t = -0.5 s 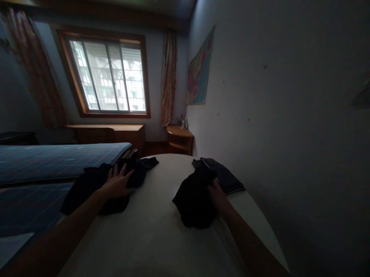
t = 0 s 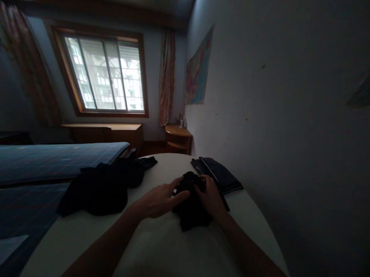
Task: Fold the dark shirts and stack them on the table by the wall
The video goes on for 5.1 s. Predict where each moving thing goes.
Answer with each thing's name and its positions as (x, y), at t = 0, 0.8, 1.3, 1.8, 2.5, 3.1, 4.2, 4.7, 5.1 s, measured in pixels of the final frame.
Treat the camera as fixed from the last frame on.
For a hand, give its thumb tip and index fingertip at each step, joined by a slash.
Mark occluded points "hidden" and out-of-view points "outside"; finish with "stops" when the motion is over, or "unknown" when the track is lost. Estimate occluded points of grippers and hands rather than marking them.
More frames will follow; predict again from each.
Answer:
black T-shirt: (194, 202) (188, 190) (185, 192) (185, 200) (175, 218) (176, 227) (173, 203) (171, 200) (171, 200)
left hand: (185, 196)/(185, 180) (171, 169)/(170, 162) (165, 163)/(163, 160) (173, 191)/(170, 177) (154, 177)/(155, 171) (148, 201)/(154, 189) (144, 176)/(148, 169) (147, 182)/(144, 175) (154, 204)/(157, 193)
right hand: (194, 184)/(198, 179) (197, 149)/(196, 147) (190, 175)/(189, 155) (194, 179)/(197, 175) (187, 180)/(187, 174) (188, 204)/(183, 184) (192, 196)/(192, 194) (180, 202)/(185, 200) (169, 202)/(172, 196)

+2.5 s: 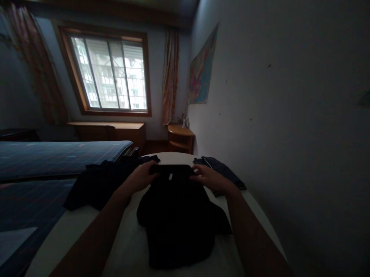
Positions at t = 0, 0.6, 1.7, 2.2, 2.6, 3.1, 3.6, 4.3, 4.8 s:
black T-shirt: (178, 215) (179, 224) (176, 201) (174, 198) (174, 198) (174, 197) (176, 184) (178, 187) (178, 181)
left hand: (158, 175)/(158, 169) (151, 199)/(157, 187) (148, 174)/(151, 168) (150, 180)/(147, 173) (157, 202)/(160, 191) (161, 201)/(163, 194) (156, 172)/(156, 171) (161, 203)/(165, 196) (149, 172)/(149, 173)
right hand: (190, 179)/(190, 173) (191, 202)/(186, 183) (195, 195)/(195, 193) (182, 200)/(187, 198) (172, 200)/(175, 194) (176, 183)/(176, 184) (210, 157)/(209, 155) (199, 194)/(194, 187) (217, 160)/(212, 156)

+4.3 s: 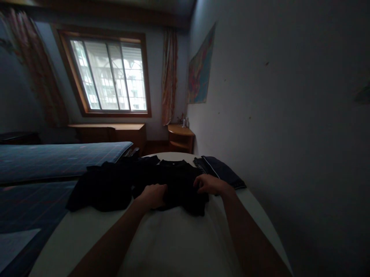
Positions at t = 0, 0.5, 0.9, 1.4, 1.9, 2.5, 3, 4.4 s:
black T-shirt: (178, 187) (178, 180) (178, 183) (179, 179) (176, 177) (176, 203) (175, 213) (171, 212)
left hand: (162, 203)/(165, 196) (149, 172)/(150, 173) (162, 188)/(162, 184) (169, 188)/(170, 189) (152, 161)/(148, 155) (148, 202)/(153, 207) (161, 217)/(163, 212) (157, 175)/(158, 171)
right hand: (199, 193)/(194, 187) (217, 159)/(212, 155) (201, 172)/(200, 167) (195, 203)/(188, 182) (196, 169)/(192, 168) (182, 242)/(178, 241) unknown

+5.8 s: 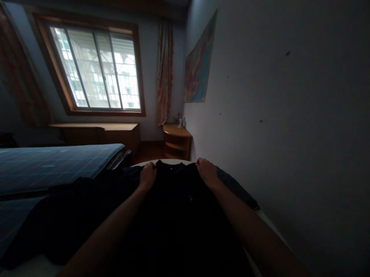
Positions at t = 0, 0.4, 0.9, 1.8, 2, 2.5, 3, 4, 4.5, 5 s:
black T-shirt: (173, 221) (177, 228) (178, 244) (180, 240) (180, 239) (176, 244) (171, 249) (173, 263) (174, 256) (178, 254)
left hand: (156, 169)/(155, 168) (167, 189)/(165, 179) (176, 217)/(173, 201) (174, 216)/(172, 200) (174, 215)/(172, 200) (167, 207)/(162, 198) (142, 194)/(142, 195) (129, 223)/(133, 211) (135, 237)/(143, 223) (165, 216)/(161, 200)
right hand: (197, 165)/(197, 165) (198, 178)/(200, 171) (202, 196)/(201, 196) (230, 171)/(235, 174) (223, 180)/(231, 174) (213, 186)/(209, 176) outside/(169, 238) outside unknown

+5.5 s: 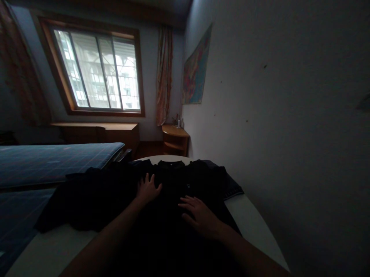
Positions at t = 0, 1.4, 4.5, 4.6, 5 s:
left hand: (160, 184)/(153, 175) (167, 182)/(165, 176) (195, 174)/(196, 160) (194, 175)/(195, 163) (191, 186)/(191, 177)
right hand: (182, 216)/(178, 206) (218, 170)/(224, 167) (212, 190)/(213, 188) (211, 191)/(213, 188) (198, 176)/(197, 173)

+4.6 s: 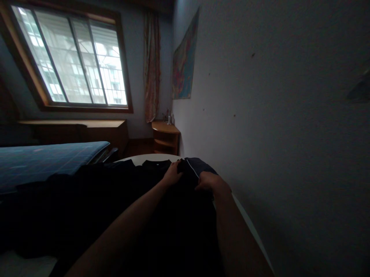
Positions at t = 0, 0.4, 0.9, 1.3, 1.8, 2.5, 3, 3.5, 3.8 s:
black T-shirt: (159, 221) (156, 222) (149, 224) (149, 226) (147, 227) (152, 222) (154, 221) (157, 218) (159, 218)
left hand: (182, 174)/(182, 161) (177, 187)/(178, 177) (121, 177)/(119, 165) (97, 169)/(100, 167) (92, 167)/(92, 162) (95, 167)/(100, 161) (105, 169)/(107, 165) (125, 191)/(129, 186) (113, 193)/(116, 187)
right hand: (197, 192)/(200, 188) (184, 176)/(183, 173) (158, 189)/(161, 181) (159, 188)/(161, 181) (156, 189)/(157, 181) outside (117, 198)/(115, 195) unknown

